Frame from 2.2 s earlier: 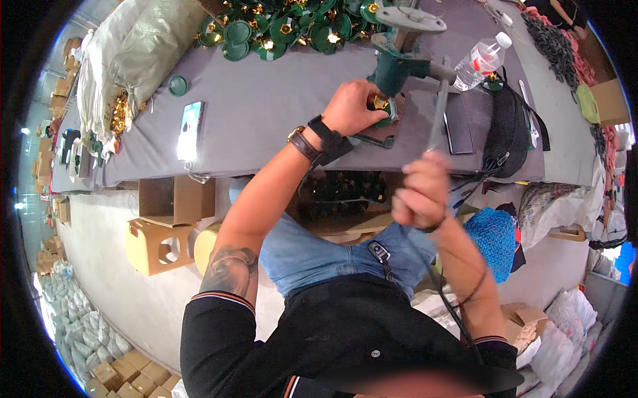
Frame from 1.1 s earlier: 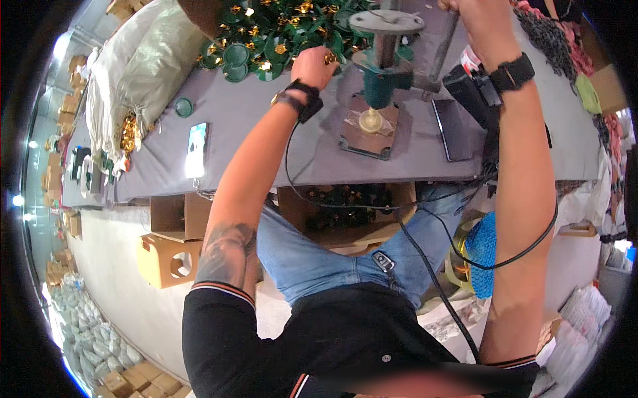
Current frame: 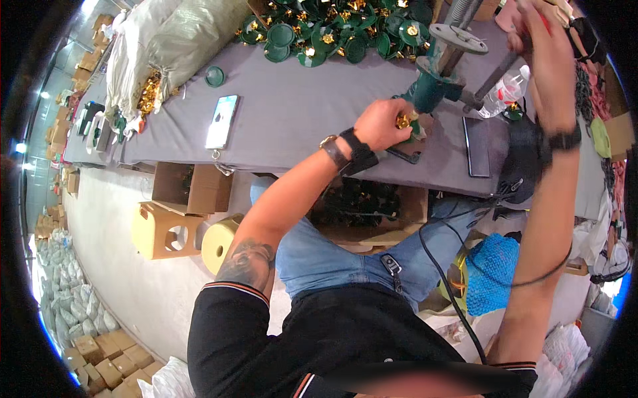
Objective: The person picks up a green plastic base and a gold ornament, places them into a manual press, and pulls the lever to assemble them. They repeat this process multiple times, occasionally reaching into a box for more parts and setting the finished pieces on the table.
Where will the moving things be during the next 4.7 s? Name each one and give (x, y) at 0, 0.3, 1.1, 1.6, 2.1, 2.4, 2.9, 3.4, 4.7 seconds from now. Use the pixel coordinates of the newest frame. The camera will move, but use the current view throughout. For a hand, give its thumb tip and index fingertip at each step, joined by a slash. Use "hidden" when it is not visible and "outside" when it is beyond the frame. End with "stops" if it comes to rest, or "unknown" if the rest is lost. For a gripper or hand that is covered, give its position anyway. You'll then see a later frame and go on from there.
metal press lever with red knob: (500, 70) (507, 65) (501, 67) (499, 95) (503, 84) (507, 67) (501, 68) (501, 71) (498, 63)
green base with gold ornament: (407, 122) (363, 191) hidden hidden hidden hidden hidden hidden hidden
green base with gold ornament: hidden hidden (350, 103) (413, 126) (407, 122) (392, 159) hidden hidden hidden
green base with gold ornament: hidden hidden hidden hidden hidden hidden (334, 70) (414, 125) hidden
left hand: (415, 127)/(408, 115) (371, 105)/(366, 94) (354, 109)/(352, 93) (418, 130)/(413, 116) (413, 127)/(409, 112) (396, 154)/(402, 134) (333, 70)/(336, 65) (420, 128)/(416, 113) (330, 47)/(326, 34)
right hand: (527, 3)/(523, 9) outside/(525, 4) outside/(523, 3) (536, 63)/(527, 69) (536, 42)/(527, 46) outside/(525, 6) outside/(519, 3) outside/(524, 5) outside

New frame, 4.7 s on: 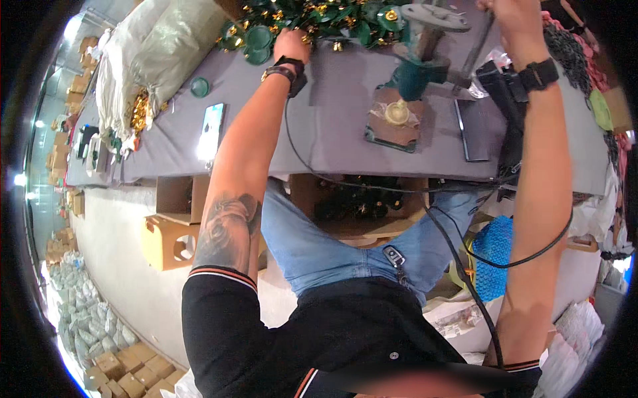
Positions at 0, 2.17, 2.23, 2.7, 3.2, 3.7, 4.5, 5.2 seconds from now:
metal press lever with red knob: (480, 40) (481, 29) (487, 35) (484, 40) (493, 47) (491, 90) (488, 38) (470, 138)
green base with gold ornament: hidden (342, 46) (349, 47) (393, 108) (413, 113) (409, 115) hidden hidden
green base with gold ornament: hidden hidden hidden hidden hidden hidden (331, 62) (413, 114)
left hand: (311, 44)/(306, 31) (351, 48)/(342, 42) (355, 49)/(347, 45) (390, 109)/(394, 95) (418, 114)/(412, 100) (413, 118)/(407, 104) (336, 64)/(328, 59) (413, 116)/(411, 101)
right hand: outside outside outside outside outside (530, 87)/(533, 84) outside (444, 187)/(451, 190)

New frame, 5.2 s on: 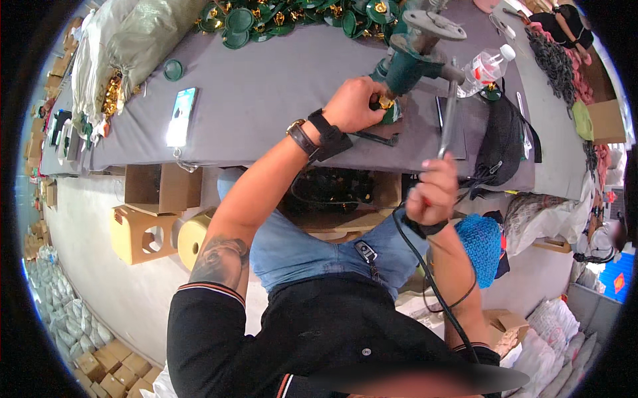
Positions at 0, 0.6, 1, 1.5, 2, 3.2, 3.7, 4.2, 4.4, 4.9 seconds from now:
metal press lever with red knob: (447, 134) (484, 47) (473, 40) (474, 38) hidden (474, 37) (475, 38) (475, 44) (468, 41) (472, 38)
green base with gold ornament: (385, 107) (378, 104) (362, 133) (337, 192) hidden hidden hidden hidden hidden hidden
green base with gold ornament: hidden hidden hidden hidden hidden (277, 137) (268, 149) (271, 146) (293, 130) (368, 110)
green base with gold ornament: hidden hidden hidden hidden hidden (267, 116) (239, 126) (241, 135) stops
left hand: (386, 110)/(384, 94) (380, 107)/(381, 94) (355, 138)/(364, 116) (322, 152)/(329, 127) (238, 24)/(229, 15) (291, 143)/(276, 125) (234, 137)/(235, 131) (272, 151)/(264, 137) (299, 133)/(292, 120) (382, 118)/(375, 101)
right hand: (418, 183)/(426, 186) outside outside outside outside outside outside outside outside outside

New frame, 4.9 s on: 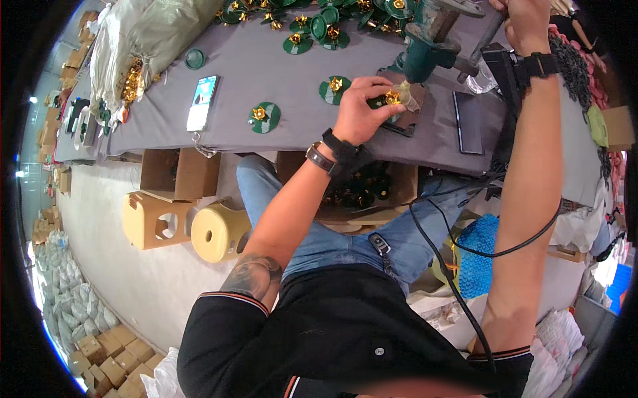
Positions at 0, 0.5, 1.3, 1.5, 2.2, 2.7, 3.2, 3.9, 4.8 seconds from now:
metal press lever with red knob: (490, 32) (487, 38) (500, 37) (499, 37) (492, 55) (491, 61) (498, 35) stops
green base with gold ornament: (389, 99) (400, 95) (390, 121) (367, 150) hidden hidden hidden hidden hidden
green base with gold ornament: (263, 116) (263, 116) (263, 116) (263, 116) (263, 116) (263, 116) (264, 116) (403, 91) (407, 95)
green base with gold ornament: (335, 90) (335, 90) (335, 90) (335, 90) (400, 98) (400, 96) (326, 110) stops
left hand: (402, 109)/(395, 91) (412, 103)/(402, 83) (393, 126)/(389, 105) (373, 122)/(366, 96) (401, 99)/(403, 87) (405, 97)/(405, 85) (274, 117)/(255, 102) (407, 97)/(400, 79) (407, 102)/(410, 87)
right hand: outside outside outside outside (533, 19)/(539, 12) (550, 34)/(553, 25) outside outside outside

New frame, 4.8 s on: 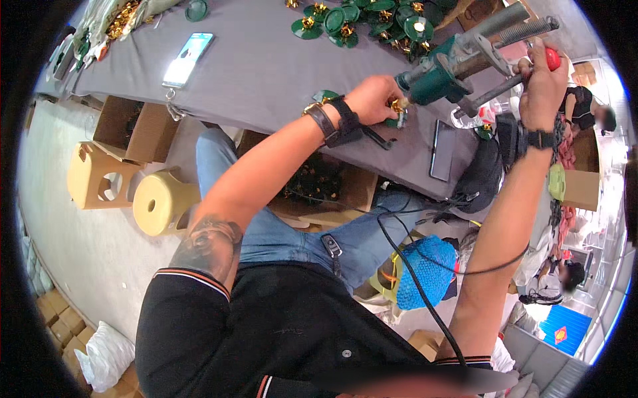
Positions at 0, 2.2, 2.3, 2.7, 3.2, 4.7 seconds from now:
green base with gold ornament: (307, 27) (307, 27) (307, 27) (297, 22) (388, 110) (354, 137)
left hand: (396, 116)/(403, 103) (314, 168)/(326, 162) (310, 130)/(319, 119) (309, 27)/(295, 15) (392, 113)/(397, 99) (344, 28)/(341, 17)

